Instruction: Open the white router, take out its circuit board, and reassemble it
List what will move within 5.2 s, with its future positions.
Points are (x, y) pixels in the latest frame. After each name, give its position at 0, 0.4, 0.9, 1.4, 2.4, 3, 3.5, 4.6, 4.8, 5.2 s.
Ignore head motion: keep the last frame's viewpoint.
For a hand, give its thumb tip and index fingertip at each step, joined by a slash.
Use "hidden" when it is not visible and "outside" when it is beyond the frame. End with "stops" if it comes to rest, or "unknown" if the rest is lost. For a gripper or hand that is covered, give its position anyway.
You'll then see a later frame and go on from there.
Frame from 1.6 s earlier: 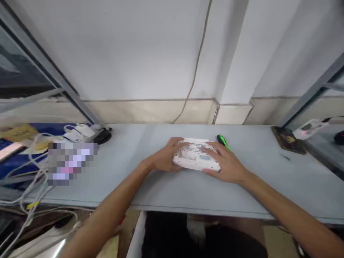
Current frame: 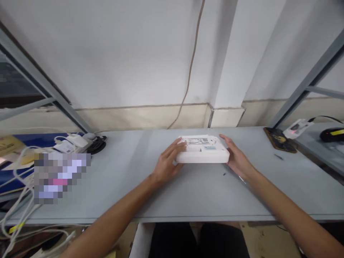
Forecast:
white router: (202, 149) (202, 146) (205, 146) (202, 147) (182, 148) (188, 156) (189, 156) (190, 155) stops
small dark screw: (224, 174) (224, 174) (224, 174) (224, 174) (224, 174) (224, 174) (224, 174) (224, 174) (224, 174) (217, 170)
left hand: (188, 159)/(188, 146) (186, 153)/(180, 135) (188, 155)/(185, 143) (187, 156)/(182, 147) (171, 139)/(170, 143) (175, 145)/(165, 154) (176, 144)/(167, 154) (176, 144)/(170, 153) stops
right hand: (225, 138)/(220, 135) (220, 147)/(216, 136) (225, 144)/(220, 136) (224, 144)/(220, 138) (231, 163)/(229, 164) (229, 170)/(231, 168) (225, 161)/(226, 163) (225, 158)/(224, 159) (227, 158)/(228, 159) (224, 163)/(220, 164)

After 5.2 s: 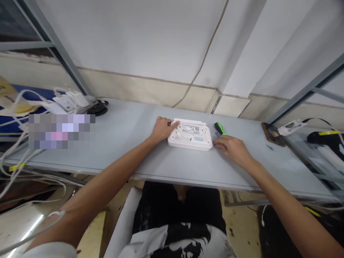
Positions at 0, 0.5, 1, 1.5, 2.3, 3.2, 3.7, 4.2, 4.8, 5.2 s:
small dark screw: (214, 145) (213, 146) (218, 132) (206, 126) (203, 128) (200, 119) (204, 120) (210, 118) (211, 121) (208, 117)
left hand: (178, 122)/(172, 130) (178, 123)/(171, 130) (178, 123)/(173, 129) (178, 123)/(173, 130) (177, 124)/(171, 131) (176, 124)/(172, 130) (177, 124)/(173, 128) (177, 123)/(173, 127) (177, 119)/(177, 119) (178, 120)/(177, 122)
right hand: (218, 144)/(214, 145) (218, 145)/(215, 146) (218, 132)/(218, 134) (211, 128)/(207, 130) (201, 130)/(205, 131) (203, 131)/(203, 129) (205, 132)/(203, 126) (206, 131)/(204, 128) (208, 131)/(205, 126) (207, 127)/(208, 125)

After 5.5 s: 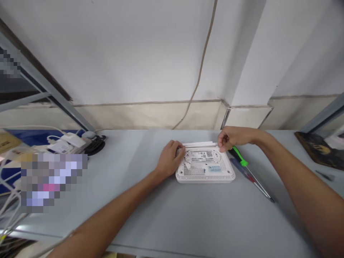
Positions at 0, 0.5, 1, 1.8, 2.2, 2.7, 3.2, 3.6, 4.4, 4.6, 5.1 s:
green and black screwdriver: (245, 165) (245, 165) (245, 165) (245, 165) (245, 165) (245, 165) (245, 165) (245, 165) (248, 157) (248, 155) (238, 121)
left hand: (183, 148)/(183, 151) (184, 147)/(184, 150) (185, 147)/(184, 150) (186, 149)/(186, 150) (186, 148)/(186, 148) (185, 148)/(186, 149) (186, 147)/(186, 150) (186, 148)/(186, 150) (186, 169)/(191, 145) stops
right hand: (221, 154)/(222, 150) (224, 151)/(225, 151) (226, 140)/(223, 137) (190, 166)/(189, 169) (185, 165)/(187, 172) (184, 168)/(187, 174) (182, 172)/(185, 173) (182, 173)/(185, 173) unknown

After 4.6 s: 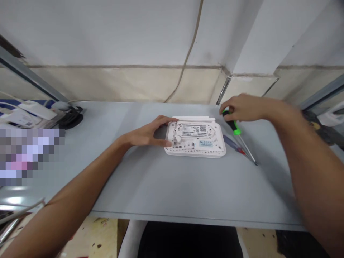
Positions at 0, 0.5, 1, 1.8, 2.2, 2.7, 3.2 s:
green and black screwdriver: (238, 133) (234, 92) (233, 89) (232, 96) (231, 99) (229, 98) (232, 99)
right hand: (225, 121)/(225, 120) (237, 70)/(238, 57) (238, 69)/(238, 54) unknown

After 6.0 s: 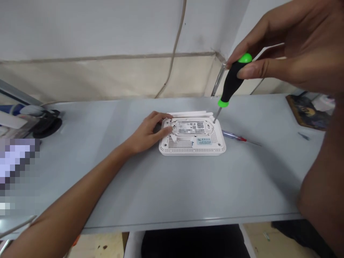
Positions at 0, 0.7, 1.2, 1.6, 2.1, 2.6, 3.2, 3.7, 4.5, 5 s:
green and black screwdriver: hidden (231, 93) (221, 91) (224, 96) (231, 94) (226, 92) (228, 91) (224, 90) (231, 93) (228, 90)

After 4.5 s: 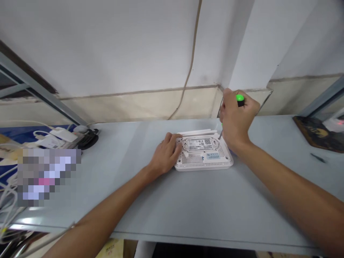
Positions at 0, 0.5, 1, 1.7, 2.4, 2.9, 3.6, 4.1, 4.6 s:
green and black screwdriver: (230, 118) (226, 116) (224, 117) (226, 113) (203, 123) (196, 131) (188, 141) (172, 143) (181, 141)
left hand: (181, 143)/(183, 139) (181, 142)/(182, 139) (182, 143)/(183, 138) (185, 144)/(184, 138) (185, 143)/(186, 139) (185, 144)/(186, 141) (183, 146)/(183, 145) (180, 149)/(182, 149) (177, 141)/(178, 138)
right hand: (225, 91)/(235, 110) (210, 92)/(225, 107) (211, 93)/(225, 107) (210, 106)/(220, 112) (183, 115)/(194, 135) (174, 130)/(191, 145) (170, 145)/(186, 154) (158, 147)/(176, 154) (161, 148)/(178, 153)

